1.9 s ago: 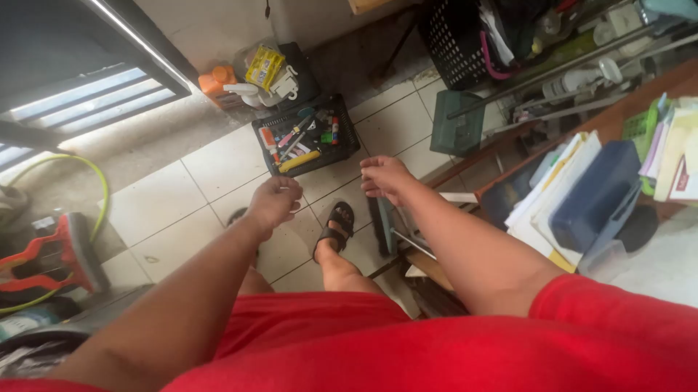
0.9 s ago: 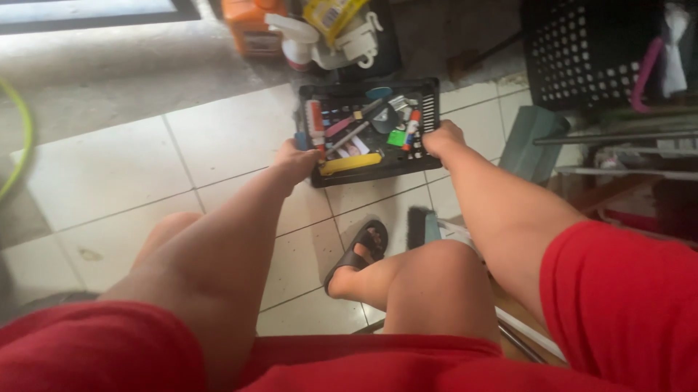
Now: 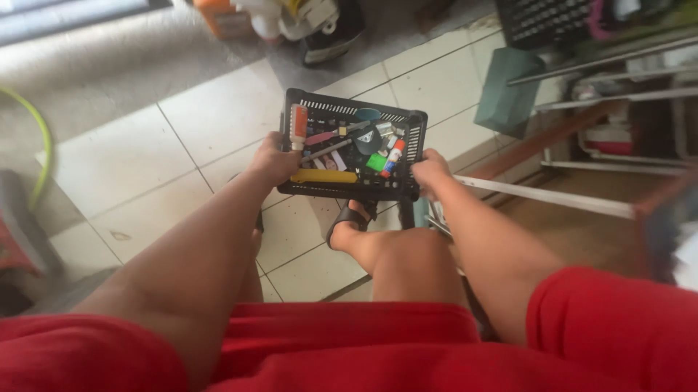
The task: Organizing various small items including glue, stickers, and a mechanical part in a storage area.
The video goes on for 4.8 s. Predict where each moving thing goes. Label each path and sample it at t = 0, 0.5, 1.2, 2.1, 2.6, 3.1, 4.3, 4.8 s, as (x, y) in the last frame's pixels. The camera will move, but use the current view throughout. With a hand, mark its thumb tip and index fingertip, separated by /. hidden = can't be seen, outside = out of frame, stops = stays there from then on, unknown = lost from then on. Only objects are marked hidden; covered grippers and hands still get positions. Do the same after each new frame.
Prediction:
black plastic tiered rack: (351, 147) (515, 225) hidden hidden hidden hidden hidden hidden
left hand: (301, 152)/(282, 137) (453, 173)/(440, 126) unknown
right hand: (412, 168)/(413, 159) (558, 283)/(556, 272) unknown

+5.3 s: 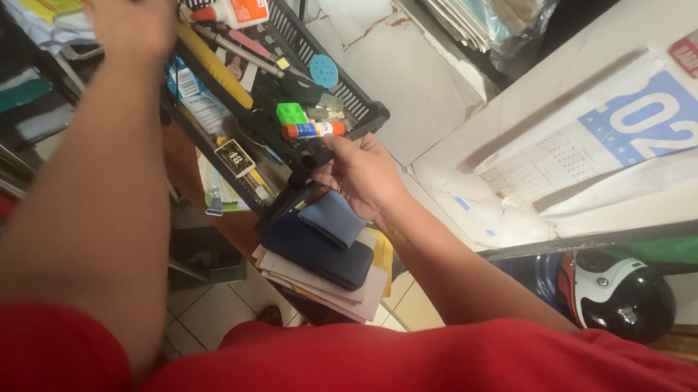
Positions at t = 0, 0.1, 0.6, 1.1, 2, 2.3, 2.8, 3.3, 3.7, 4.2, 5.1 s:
black plastic tiered rack: (267, 103) (269, 104) (285, 99) (289, 102) (280, 98) (289, 74) (225, 19) stops
white glue bottle with orange cap: (238, 11) (238, 11) (238, 11) (238, 11) (238, 11) (238, 11) (238, 11) (238, 11) (238, 11) (238, 11) outside
black corner punch: (299, 89) (299, 89) (299, 89) (299, 89) (299, 89) (299, 89) (299, 89) (298, 22) (290, 17) (212, 6) (181, 43)
left hand: outside (191, 24)/(85, 28) (259, 68)/(261, 75) (267, 80)/(274, 84) (251, 68)/(254, 77) (240, 53)/(194, 48) (221, 18)/outside (247, 30)/outside (232, 19)/outside outside/(216, 12) (163, 19)/(180, 39)
right hand: (327, 136)/(325, 144) (330, 139)/(327, 147) (344, 143)/(350, 146) (353, 137)/(364, 143) (377, 122)/(363, 157) (380, 124)/(385, 155) (321, 41)/(326, 29) (300, 58)/(289, 24) (286, 36)/(283, 23) (213, 6)/outside outside

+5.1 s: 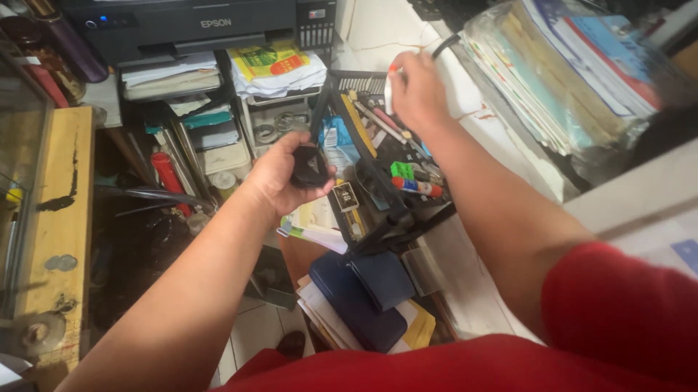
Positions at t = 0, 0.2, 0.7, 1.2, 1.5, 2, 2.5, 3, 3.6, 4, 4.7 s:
white glue bottle with orange cap: (390, 89) (400, 79) (326, 183) (262, 227) (232, 250) (216, 259) (242, 303) (327, 311) (383, 302) (385, 300) (389, 318)
black corner punch: (310, 167) (300, 166) (258, 256) (181, 373) outside outside outside outside (260, 370) (256, 364) (254, 366)
left hand: (306, 133)/(313, 147) (296, 132)/(309, 145) (298, 156)/(321, 172) (269, 224)/(284, 233) (233, 243)/(252, 250) (221, 249)/(239, 258) (245, 293)/(259, 302) (276, 291)/(283, 309) (239, 267)/(278, 279) (245, 265)/(272, 278) (247, 285)/(264, 295)
right hand: (393, 72)/(396, 68) (423, 50)/(425, 45) (335, 103)/(328, 115) (270, 158)/(248, 182) (220, 207)/(209, 215) (211, 221)/(200, 226) (242, 275)/(236, 276) (327, 289)/(319, 291) (382, 293)/(381, 287) (383, 306)/(393, 286) (381, 313)/(404, 291)

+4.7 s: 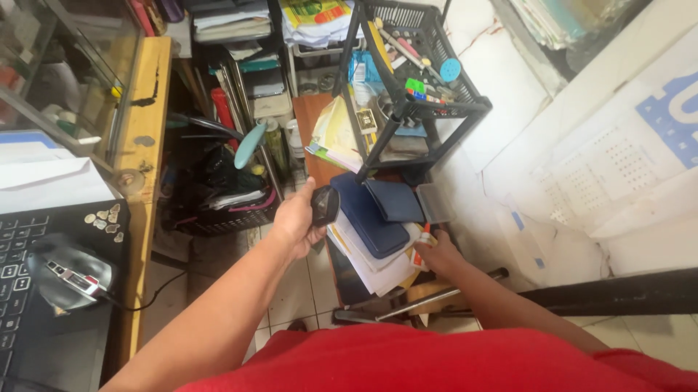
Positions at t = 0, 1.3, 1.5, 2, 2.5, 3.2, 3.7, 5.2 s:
black corner punch: (324, 205) outside outside outside hidden outside hidden hidden
left hand: (312, 178)/(323, 192) outside outside outside unknown
right hand: (415, 243)/(438, 230) (17, 24)/outside outside outside outside outside outside (221, 99)/(224, 101)

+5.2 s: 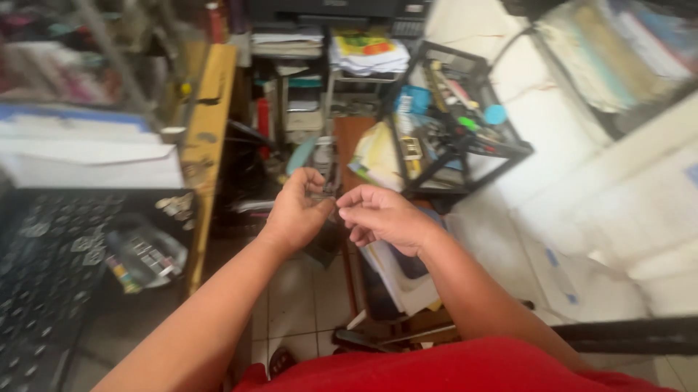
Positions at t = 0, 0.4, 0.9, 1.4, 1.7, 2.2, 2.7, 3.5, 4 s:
white glue bottle with orange cap: hidden (472, 264) (472, 264) (472, 264) (472, 264) (472, 264) (472, 264) (497, 269) (464, 245)
orange-capped glue stick: (483, 132) (483, 132) (483, 132) (521, 107) (508, 115) (533, 103) (469, 232) (453, 230) (448, 229)
small green sharpener: (468, 123) (468, 123) (468, 123) (468, 123) (495, 128) (525, 136) (465, 254) (459, 245) (457, 244)
small clear plastic container: hidden hidden (510, 189) (510, 189) (510, 189) (510, 189) (510, 189) (510, 189) (518, 225)
left hand: (330, 202)/(319, 181) (447, 140)/(440, 128) (513, 113)/(521, 108) (526, 107)/(507, 104) (502, 131)/(501, 108) (554, 110)/(543, 114) (503, 230)/(498, 238) (481, 231)/(478, 232) (480, 223)/(477, 224)
right hand: (344, 212)/(342, 209) (456, 198)/(451, 202) (513, 187)/(507, 186) (514, 200)/(508, 201) (508, 201)/(503, 206) (519, 212)/(512, 214) (503, 291)/(507, 292) (507, 260)/(502, 269) (507, 244)/(505, 242)

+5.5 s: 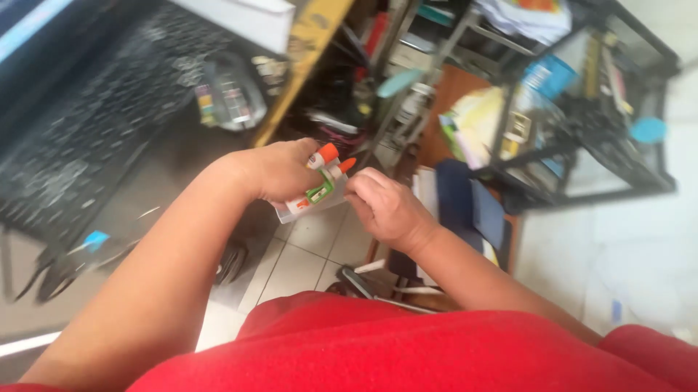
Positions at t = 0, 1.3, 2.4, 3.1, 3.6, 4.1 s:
white glue bottle with orange cap: (325, 183) (411, 218) (557, 235) (535, 238) (543, 244) (545, 245)
orange-capped glue stick: (318, 159) (388, 200) (518, 224) (517, 229) stops
small green sharpener: (320, 192) (402, 220) (529, 243) (519, 244) (531, 248) (543, 243)
small clear plastic container: (311, 199) (405, 236) (539, 252) (533, 242) (539, 246) (540, 247)
left hand: (324, 181)/(317, 158) (402, 232)/(391, 212) (531, 252)/(512, 222) (505, 249)/(505, 230) (516, 249)/(509, 228) (517, 253)/(510, 232)
right hand: (351, 199)/(351, 191) (432, 235)/(451, 221) (525, 251)/(511, 250) (526, 245)/(528, 240) (525, 247)/(533, 245) (538, 241)/(546, 236)

